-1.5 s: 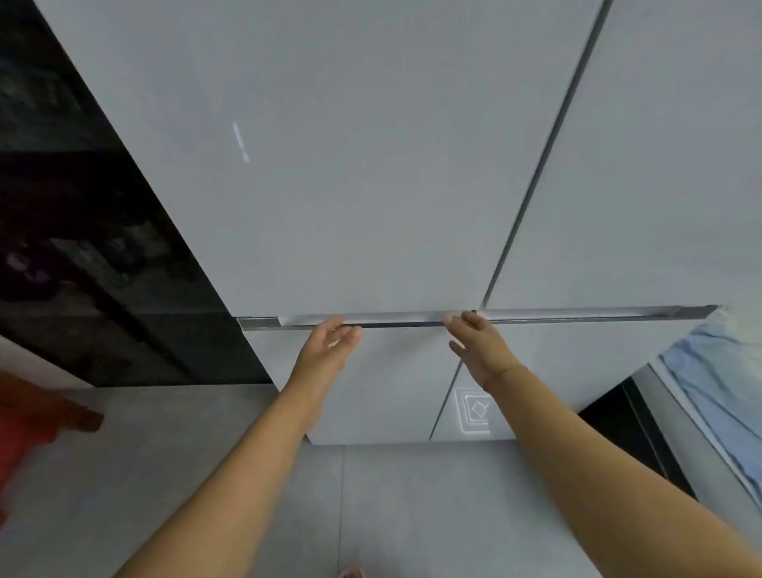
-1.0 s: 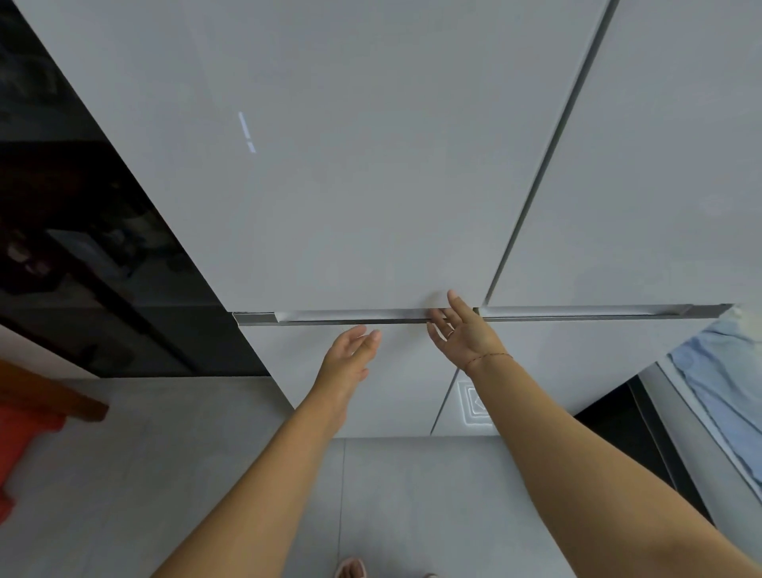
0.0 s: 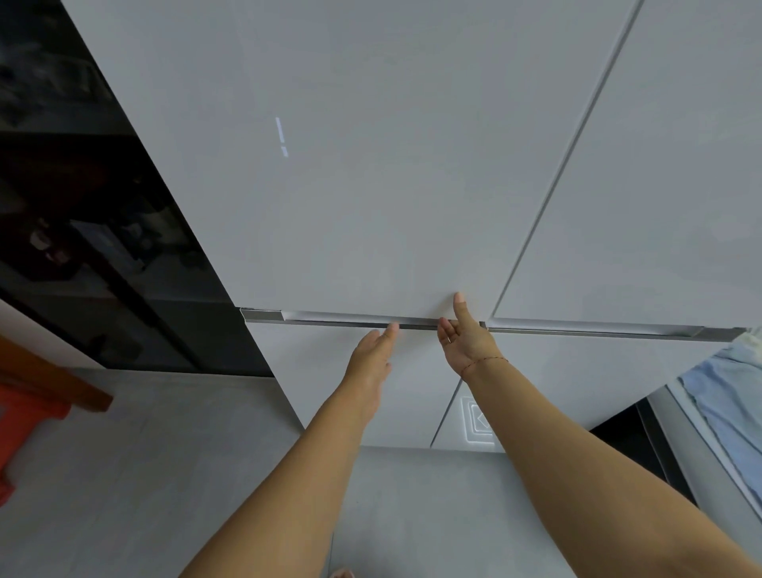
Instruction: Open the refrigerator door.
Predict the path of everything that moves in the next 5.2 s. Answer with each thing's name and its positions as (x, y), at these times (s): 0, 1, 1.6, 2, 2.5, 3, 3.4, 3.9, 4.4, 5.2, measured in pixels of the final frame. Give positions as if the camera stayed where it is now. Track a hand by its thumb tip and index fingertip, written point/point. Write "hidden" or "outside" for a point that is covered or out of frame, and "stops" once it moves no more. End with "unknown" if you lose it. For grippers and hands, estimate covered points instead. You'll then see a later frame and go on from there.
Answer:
white left-hinged refrigerator door: (363, 143) (369, 148) (356, 169) (282, 188) outside outside outside outside (223, 290) (223, 290)
left hand: (396, 323)/(384, 329) (383, 309)/(390, 318) (410, 463)/(350, 390) outside/(200, 548) outside outside outside outside outside (528, 244)/(478, 222)
right hand: (454, 293)/(450, 313) (458, 344)/(453, 346) (413, 514)/(456, 427) outside/(405, 567) outside outside outside outside (142, 534)/(213, 403) (536, 306)/(556, 313)

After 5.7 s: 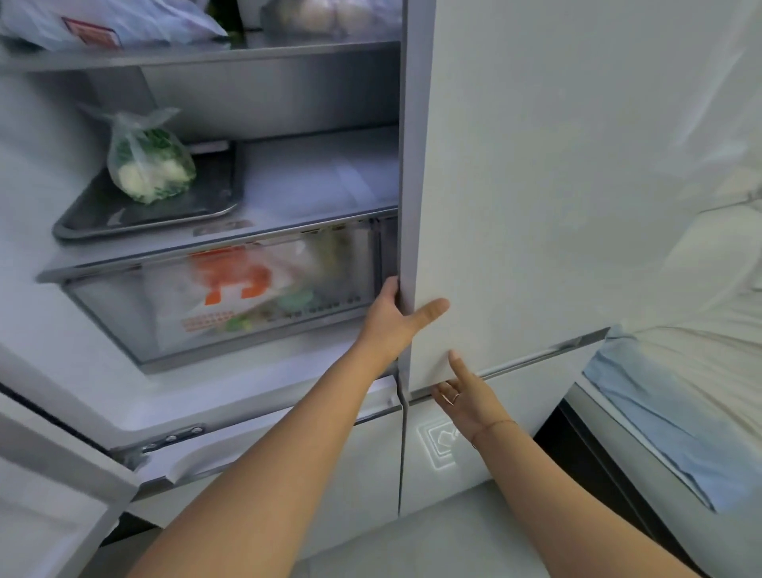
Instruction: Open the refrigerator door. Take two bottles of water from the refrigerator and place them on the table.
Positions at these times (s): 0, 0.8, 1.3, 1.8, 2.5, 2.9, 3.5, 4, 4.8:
white right-hinged refrigerator door: (560, 167) (690, 238) outside outside outside outside outside hidden hidden
left hand: (451, 303)/(420, 286) (578, 439)/(524, 406) outside/(759, 490) outside outside outside outside unknown
right hand: (442, 352)/(437, 364) (531, 475)/(554, 433) outside outside outside outside outside unknown

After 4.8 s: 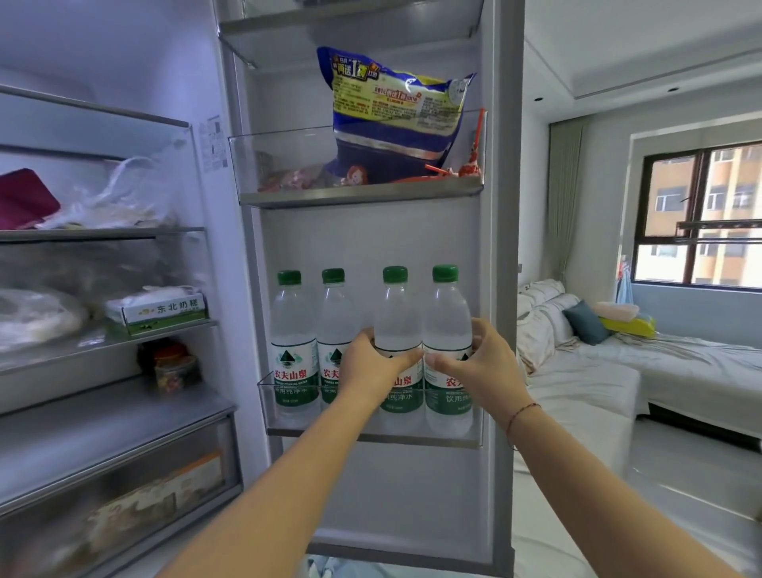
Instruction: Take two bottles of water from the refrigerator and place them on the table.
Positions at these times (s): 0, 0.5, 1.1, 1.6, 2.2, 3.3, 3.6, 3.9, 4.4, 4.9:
green-capped water bottle: (399, 352) (352, 286) hidden hidden hidden hidden hidden hidden hidden hidden
green-capped water bottle: (448, 352) (422, 286) outside hidden hidden hidden hidden hidden hidden hidden
left hand: (423, 346)/(393, 330) (386, 295)/(347, 270) unknown
right hand: (424, 356)/(452, 320) (402, 310)/(427, 256) unknown

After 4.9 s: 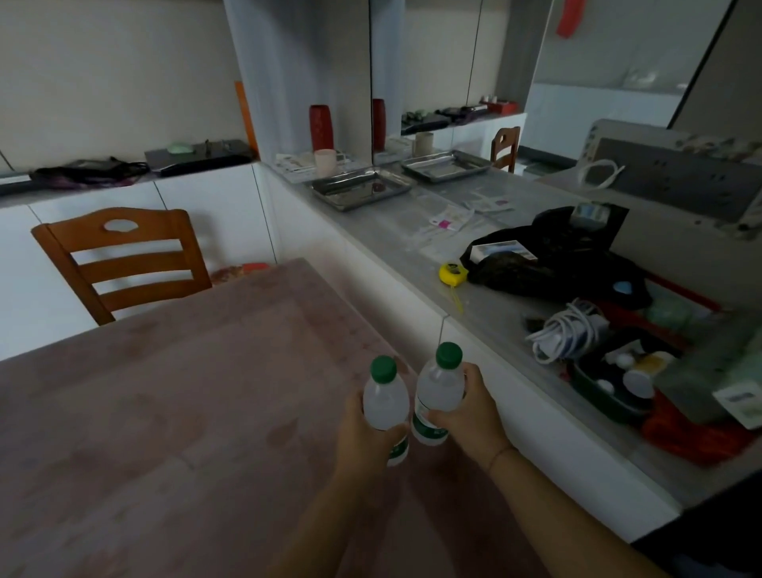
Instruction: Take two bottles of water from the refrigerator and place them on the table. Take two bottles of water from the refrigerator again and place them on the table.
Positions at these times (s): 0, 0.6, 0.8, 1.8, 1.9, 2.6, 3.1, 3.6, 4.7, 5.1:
left hand: (407, 429)/(377, 393) (417, 424)/(388, 385) (419, 426)/(397, 385) outside/(479, 559) outside unknown
right hand: (422, 410)/(445, 372) (414, 396)/(437, 367) (420, 408)/(435, 369) outside/(664, 511) outside unknown

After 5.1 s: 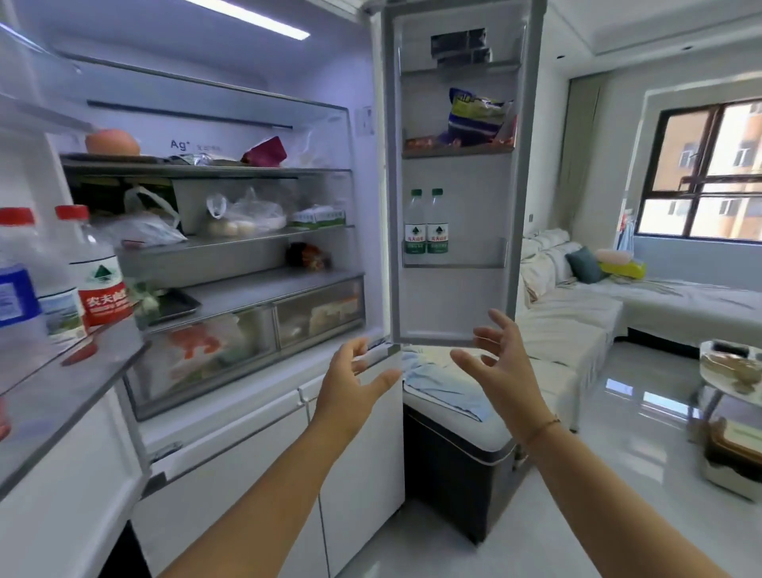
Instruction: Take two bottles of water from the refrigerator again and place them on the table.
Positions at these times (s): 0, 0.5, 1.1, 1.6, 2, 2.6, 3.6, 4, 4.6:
green-capped water bottle: (416, 226) (416, 226) (416, 226) (417, 227) (418, 226) (404, 192) (191, 341) outside hidden
green-capped water bottle: (437, 226) (437, 226) (437, 226) (438, 225) (439, 225) (434, 193) (246, 315) (40, 520) hidden
left hand: (398, 366)/(369, 335) (415, 277)/(394, 261) (419, 234)/(398, 222) (427, 230)/(411, 223) (427, 231)/(415, 222) (413, 202)/(400, 194) (216, 352)/(164, 340) outside unknown
right hand: (450, 351)/(481, 308) (442, 273)/(464, 249) (435, 227)/(454, 210) (429, 227)/(436, 217) (431, 230)/(436, 219) (425, 202)/(433, 186) (250, 332)/(230, 301) (35, 564)/outside unknown

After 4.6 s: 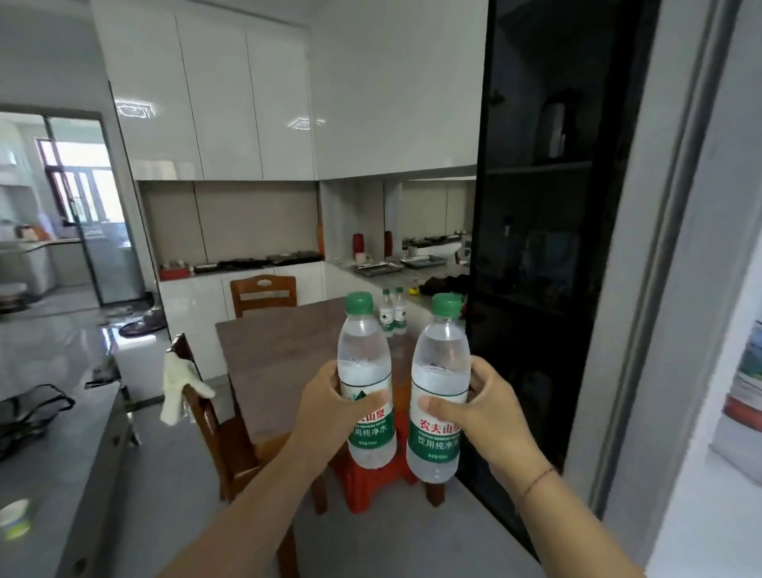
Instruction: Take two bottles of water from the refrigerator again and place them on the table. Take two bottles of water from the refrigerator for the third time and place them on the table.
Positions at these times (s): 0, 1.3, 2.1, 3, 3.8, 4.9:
green-capped water bottle: (367, 381) (385, 296) (396, 310) (396, 315) stops
green-capped water bottle: (438, 390) (418, 297) (418, 306) (410, 315) stops
left hand: (387, 398)/(365, 368) (393, 301)/(382, 292) (403, 312)/(393, 306) (402, 317)/(393, 309) (403, 316)/(398, 305) (414, 332)/(413, 318)
right hand: (419, 404)/(439, 362) (407, 296)/(419, 284) (411, 306)/(417, 296) (404, 315)/(408, 306) (414, 313)/(424, 305) (420, 329)/(447, 316)

